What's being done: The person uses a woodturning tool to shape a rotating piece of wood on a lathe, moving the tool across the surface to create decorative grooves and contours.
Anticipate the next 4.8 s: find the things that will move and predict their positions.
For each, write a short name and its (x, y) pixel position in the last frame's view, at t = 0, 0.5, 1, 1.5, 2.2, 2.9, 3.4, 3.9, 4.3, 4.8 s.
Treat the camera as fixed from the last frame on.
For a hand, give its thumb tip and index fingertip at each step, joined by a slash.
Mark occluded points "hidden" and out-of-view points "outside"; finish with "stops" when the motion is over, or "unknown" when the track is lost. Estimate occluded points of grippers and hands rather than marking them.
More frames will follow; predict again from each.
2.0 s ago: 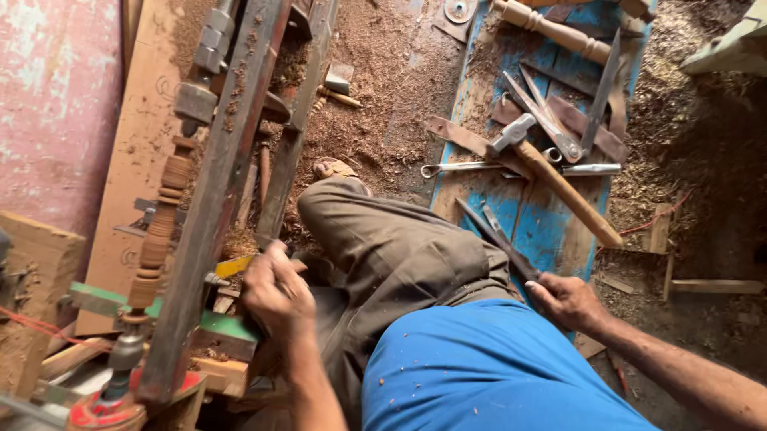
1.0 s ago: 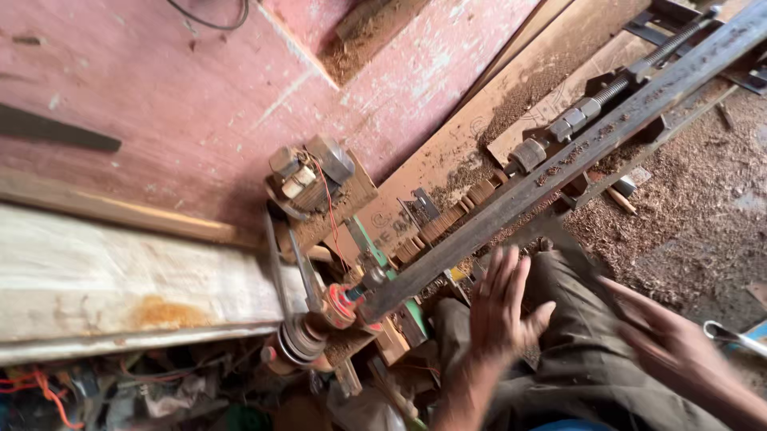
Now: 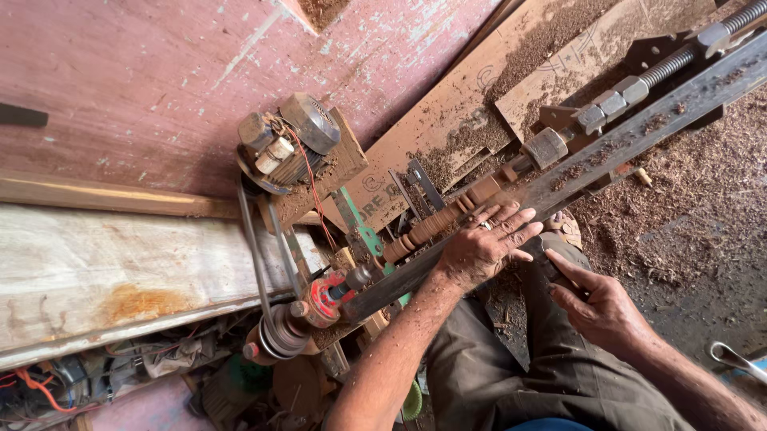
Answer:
wide flat chisel with dark wooden handle: (545, 259) (545, 254) (546, 256) (545, 260) (552, 257) (550, 258) (532, 267) (527, 272) (498, 280) (432, 303)
left hand: (529, 258)/(539, 223) (532, 253)/(537, 220) (530, 255)/(535, 221) (528, 258)/(535, 224) (530, 256)/(538, 225) (535, 260)/(539, 222) (519, 270)/(521, 230) (514, 275)/(514, 235) (487, 287)/(487, 247) (422, 307)/(422, 273)
right hand: (547, 290)/(545, 256) (552, 285)/(548, 249) (549, 288)/(547, 252) (548, 293)/(548, 254) (558, 289)/(557, 254) (553, 292)/(554, 252) (536, 302)/(537, 262) (532, 309)/(531, 267) (508, 317)/(505, 276) (439, 336)/(441, 296)

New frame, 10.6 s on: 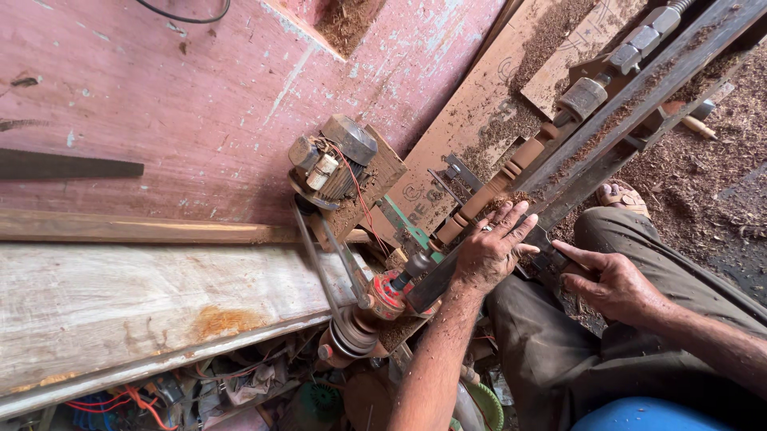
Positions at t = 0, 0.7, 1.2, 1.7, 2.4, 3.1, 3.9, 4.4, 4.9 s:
wide flat chisel with dark wooden handle: (549, 249) (553, 245) (558, 241) (560, 236) (571, 229) (575, 227) (563, 230) (557, 239) (540, 253)
left hand: (537, 249)/(536, 215) (540, 244)/(538, 211) (544, 240)/(543, 207) (545, 236)/(544, 203) (552, 227)/(546, 194) (554, 231)/(547, 194) (545, 236)/(539, 201) (537, 244)/(537, 209) (522, 247)/(534, 218)
right hand: (562, 279)/(555, 244) (566, 274)/(556, 241) (569, 270)/(561, 238) (572, 266)/(565, 233) (578, 259)/(571, 223) (583, 257)/(574, 222) (571, 263)/(562, 227) (560, 276)/(559, 235) (529, 287)/(538, 244)

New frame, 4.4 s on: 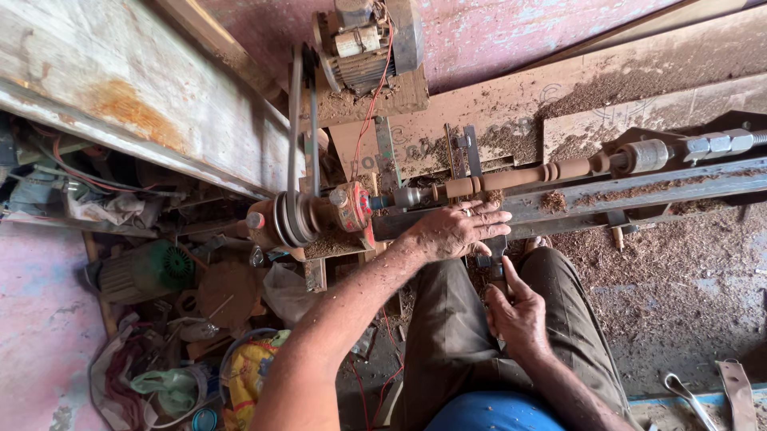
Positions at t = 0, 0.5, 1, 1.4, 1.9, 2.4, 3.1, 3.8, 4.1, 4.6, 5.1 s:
wide flat chisel with dark wooden handle: (497, 261) (478, 264) (626, 317) outside outside outside hidden hidden hidden hidden hidden
blue-necked chisel with shiny metal handle: hidden hidden hidden outside outside outside (631, 386) (524, 216) (524, 207) (502, 213) (483, 226)
left hand: (489, 256)/(508, 228) (475, 252)/(502, 233) (475, 290)/(498, 274) (487, 314)/(490, 297) (465, 294)/(469, 286) (472, 296)/(477, 287) (457, 329)/(462, 312) (478, 218)/(507, 194) (480, 208)/(505, 192) (481, 207)/(497, 190) (481, 213)/(495, 198)
right hand: (488, 291)/(505, 259) (462, 286)/(487, 256) (589, 359)/(581, 358) outside outside outside (659, 382)/(681, 359) (531, 244)/(527, 213) (534, 240)/(526, 210) (502, 253)/(503, 225) (475, 261)/(488, 230)

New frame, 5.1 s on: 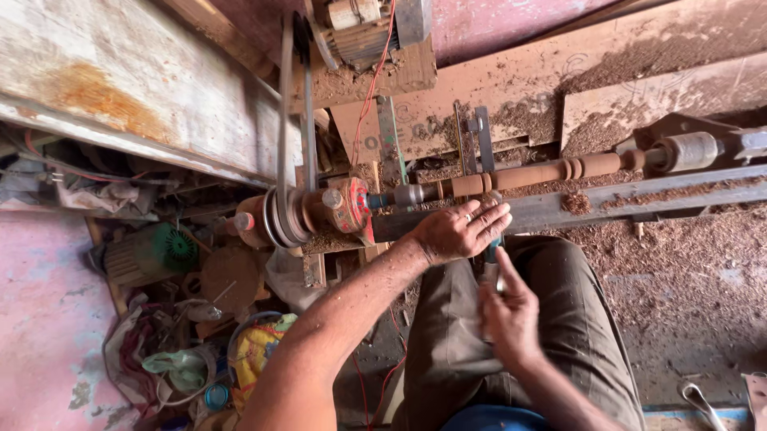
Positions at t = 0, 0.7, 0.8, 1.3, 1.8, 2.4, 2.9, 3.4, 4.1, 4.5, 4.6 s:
blue-necked chisel with shiny metal handle: (495, 261) (500, 267) (488, 268) (515, 276) (498, 263) (524, 256) (518, 284) (536, 257) (521, 276) (487, 270) (487, 269)
left hand: (491, 234)/(508, 219) (489, 233)/(501, 216) (489, 234)/(501, 218) (481, 245)/(499, 234) (467, 236)/(489, 220) (452, 234)/(487, 221) (458, 247)/(489, 231) (472, 236)/(503, 218) (478, 243)/(495, 230) (461, 239)/(485, 222) (460, 237)/(486, 220)
right hand: (484, 287)/(499, 250) (500, 290)/(507, 251) (480, 291)/(493, 253) (511, 300)/(524, 264) (466, 279)/(482, 250) (509, 273)/(504, 241) (512, 280)/(481, 270) (527, 276)/(518, 245) (503, 302)/(523, 257) (463, 284)/(479, 251) (461, 280)/(477, 248)

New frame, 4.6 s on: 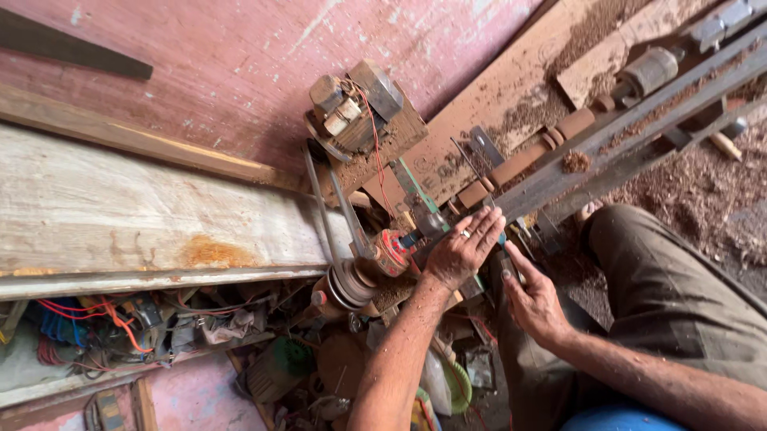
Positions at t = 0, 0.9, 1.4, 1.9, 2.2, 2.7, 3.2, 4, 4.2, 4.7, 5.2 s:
blue-necked chisel with shiny metal handle: (507, 255) (536, 231) (531, 240) (545, 213) (542, 213) (539, 213) (534, 217) (540, 214) (542, 212) stops
left hand: (486, 239)/(500, 216) (487, 238)/(507, 209) (490, 235)/(505, 206) (500, 227)/(517, 200) (501, 224)/(514, 199) (502, 220)/(507, 198) (503, 218)/(505, 200) (496, 216)/(512, 193) stops
right hand: (503, 277)/(507, 244) (553, 249)/(533, 220) (554, 247)/(531, 230) (567, 228)/(549, 205) (567, 229)/(544, 205) (563, 227)/(542, 204) (555, 234)/(537, 210) (563, 227)/(545, 203) (566, 225)/(546, 202) stops

